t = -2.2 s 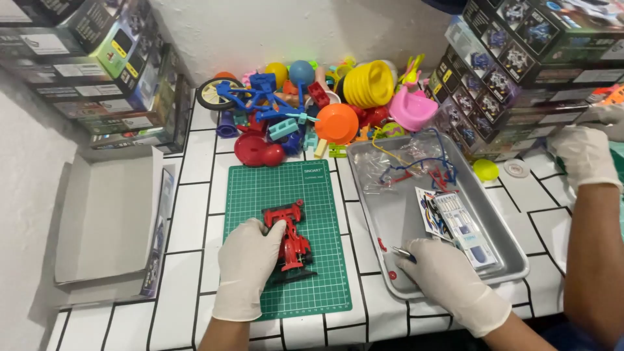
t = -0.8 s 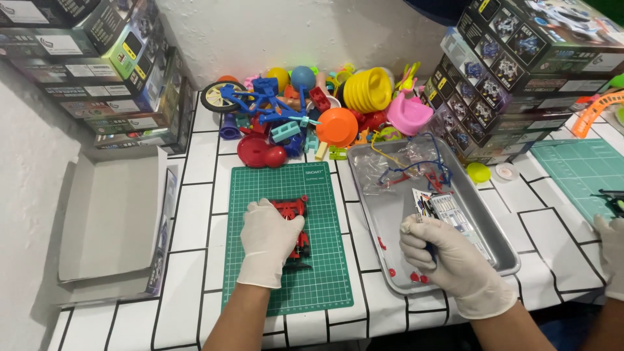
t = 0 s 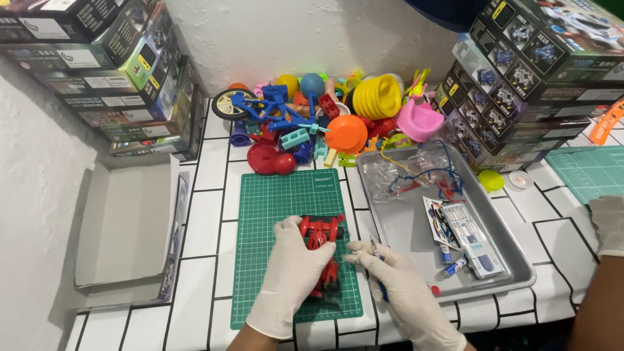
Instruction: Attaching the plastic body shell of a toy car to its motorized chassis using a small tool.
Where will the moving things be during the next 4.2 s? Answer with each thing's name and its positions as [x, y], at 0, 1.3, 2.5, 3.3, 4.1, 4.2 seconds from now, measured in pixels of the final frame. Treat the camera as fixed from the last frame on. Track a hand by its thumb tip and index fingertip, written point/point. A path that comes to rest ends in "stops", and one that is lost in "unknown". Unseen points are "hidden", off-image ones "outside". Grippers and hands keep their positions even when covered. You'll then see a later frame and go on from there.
red toy car with black chassis: [324, 261] [355, 325] [339, 314] [321, 300] [309, 291] [311, 291]
small blue-handled screwdriver: [380, 278] [402, 279] [399, 276] [378, 259] [366, 249] [366, 248]
small red plastic roller: hidden [369, 277] [361, 273] [343, 260] [332, 248] [331, 247]
left hand: [332, 241]/[306, 222] [364, 324]/[346, 273] [354, 318]/[344, 273] [331, 305]/[330, 261] [313, 293]/[321, 242] [316, 290]/[323, 241]
right hand: [361, 251]/[348, 247] [377, 277]/[381, 291] [366, 269]/[368, 272] [347, 256]/[351, 256] [333, 246]/[331, 246] [332, 244]/[328, 244]

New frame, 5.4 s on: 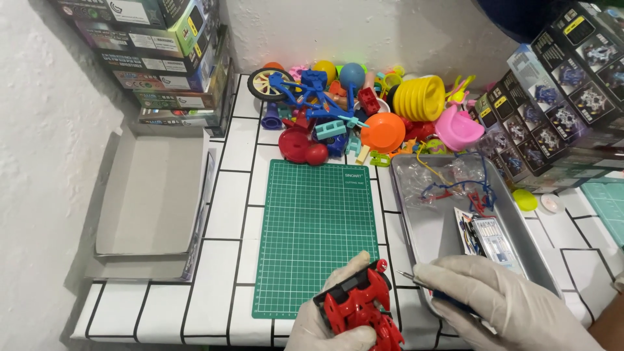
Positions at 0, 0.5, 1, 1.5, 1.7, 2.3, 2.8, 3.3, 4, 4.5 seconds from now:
red toy car with black chassis: [363, 312] [364, 314] [362, 313] [361, 313] [362, 313] [345, 285] [319, 258] [332, 220] [332, 220] [338, 225]
small blue-handled screwdriver: [441, 295] [414, 282] [407, 279] [428, 288] [414, 278] [434, 257] [454, 236] [428, 236] [374, 205] [397, 191]
small red plastic roller: [382, 264] [385, 268] [383, 265] [380, 265] [380, 264] [379, 231] [378, 209] [378, 209] [374, 200] [371, 193]
left hand: [373, 333]/[371, 256] [377, 334]/[373, 264] [376, 333]/[370, 262] [377, 330]/[368, 261] [377, 330]/[369, 262] [349, 276]/[352, 249] [316, 237]/[322, 227] [338, 200]/[338, 193] [343, 202]/[341, 191] [348, 213]/[349, 196]
right hand: [440, 306]/[421, 267] [440, 309]/[413, 276] [428, 299]/[405, 270] [429, 298]/[414, 270] [427, 300]/[414, 266] [433, 280]/[423, 258] [446, 243]/[425, 212] [424, 220]/[405, 198] [376, 212]/[377, 215] [372, 193]/[370, 191]

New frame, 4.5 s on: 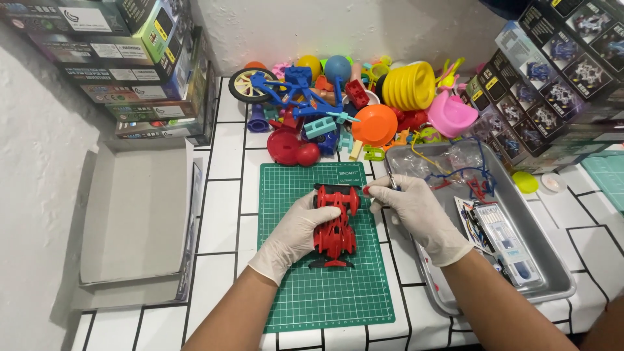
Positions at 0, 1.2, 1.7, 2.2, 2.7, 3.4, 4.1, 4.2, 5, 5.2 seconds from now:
small blue-handled screwdriver: [394, 185] [387, 186] [389, 183] [383, 195] [381, 199] [383, 199] [382, 197] [382, 197] [381, 186] [377, 185]
right hand: [368, 190]/[366, 187] [360, 189]/[361, 191] [368, 183]/[364, 182] [358, 194]/[358, 182] [356, 194]/[352, 184] [356, 192]/[353, 184] [355, 194]/[352, 186] stops

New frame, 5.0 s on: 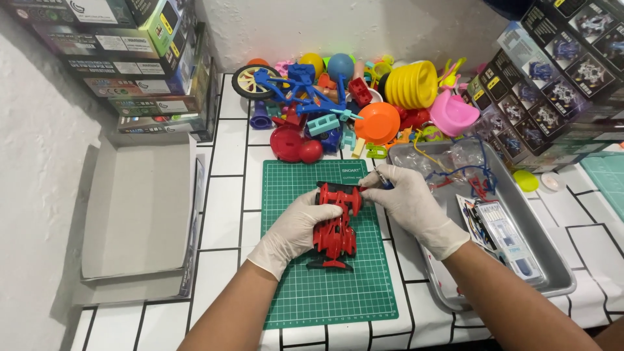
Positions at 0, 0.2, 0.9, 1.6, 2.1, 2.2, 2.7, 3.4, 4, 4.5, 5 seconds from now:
red toy car with black chassis: [334, 226] [334, 225] [332, 227] [335, 227] [338, 224] [339, 223] [339, 225] [341, 225] [335, 206] [354, 249] [355, 249]
small blue-handled screwdriver: [385, 181] [382, 181] [385, 182] [391, 202] [395, 205] [396, 203] [394, 201] [396, 202] [388, 183] [367, 192] [377, 195]
small red plastic roller: [363, 189] [360, 187] [361, 190] [361, 189] [367, 188] [369, 186] [366, 187] [368, 189] [362, 174] [355, 187] [348, 200]
left hand: [345, 211]/[346, 195] [346, 209]/[346, 192] [344, 216]/[346, 197] [346, 216]/[347, 197] [348, 213]/[350, 195] [351, 212]/[353, 194] [350, 215]/[350, 197] [352, 215]/[352, 197] [327, 171]/[338, 173] [343, 207]/[343, 210] [344, 206]/[344, 212]
right hand: [363, 193]/[360, 181] [364, 191]/[359, 180] [360, 196]/[362, 185] [360, 197]/[363, 189] [365, 194]/[368, 188] [366, 192]/[368, 187] [365, 195]/[366, 188] [368, 196]/[368, 190] [362, 182]/[362, 173] [345, 207]/[343, 200] [348, 203]/[349, 199]

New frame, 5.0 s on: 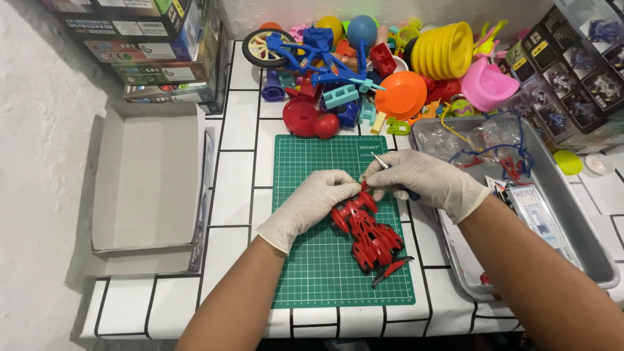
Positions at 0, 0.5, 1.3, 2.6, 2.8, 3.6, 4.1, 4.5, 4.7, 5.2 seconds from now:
red toy car with black chassis: [371, 235] [370, 235] [372, 237] [370, 237] [369, 237] [370, 243] [375, 251] stops
small blue-handled screwdriver: [398, 178] [461, 195] [478, 244] stops
left hand: [360, 189]/[359, 195] [359, 189]/[362, 198] [359, 190]/[359, 199] [359, 188]/[359, 198] [358, 188]/[359, 197] [356, 193]/[353, 200] [369, 174]/[372, 166] [347, 160]/[351, 158] [342, 160]/[346, 156] [332, 154]/[335, 146]
right hand: [365, 185]/[366, 182] [445, 188]/[421, 180] [494, 252]/[489, 253] [450, 218]/[454, 217] [418, 189]/[420, 182] [385, 163]/[379, 158] [373, 174]/[368, 167] [373, 182]/[350, 159] [383, 170]/[346, 155] [388, 155]/[353, 144]

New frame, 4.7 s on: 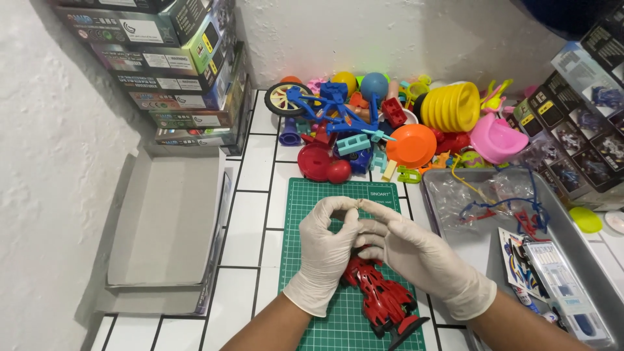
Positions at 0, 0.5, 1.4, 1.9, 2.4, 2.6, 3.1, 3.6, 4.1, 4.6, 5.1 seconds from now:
left hand: [353, 210]/[357, 206] [343, 203]/[346, 195] [377, 225]/[379, 237] [388, 223]/[389, 233] [426, 270]/[429, 278] [437, 320]/[415, 346] outside outside [390, 280]/[378, 229] [382, 255]/[356, 252] [382, 268]/[358, 251]
right hand: [393, 223]/[356, 204] [398, 208]/[364, 193] [369, 250]/[366, 198] [375, 259]/[357, 199] [446, 306]/[390, 235] [465, 315]/[403, 264] [584, 313]/[496, 224] [527, 272]/[527, 239] [411, 209]/[434, 230] [383, 230]/[390, 229] [376, 220]/[378, 222]

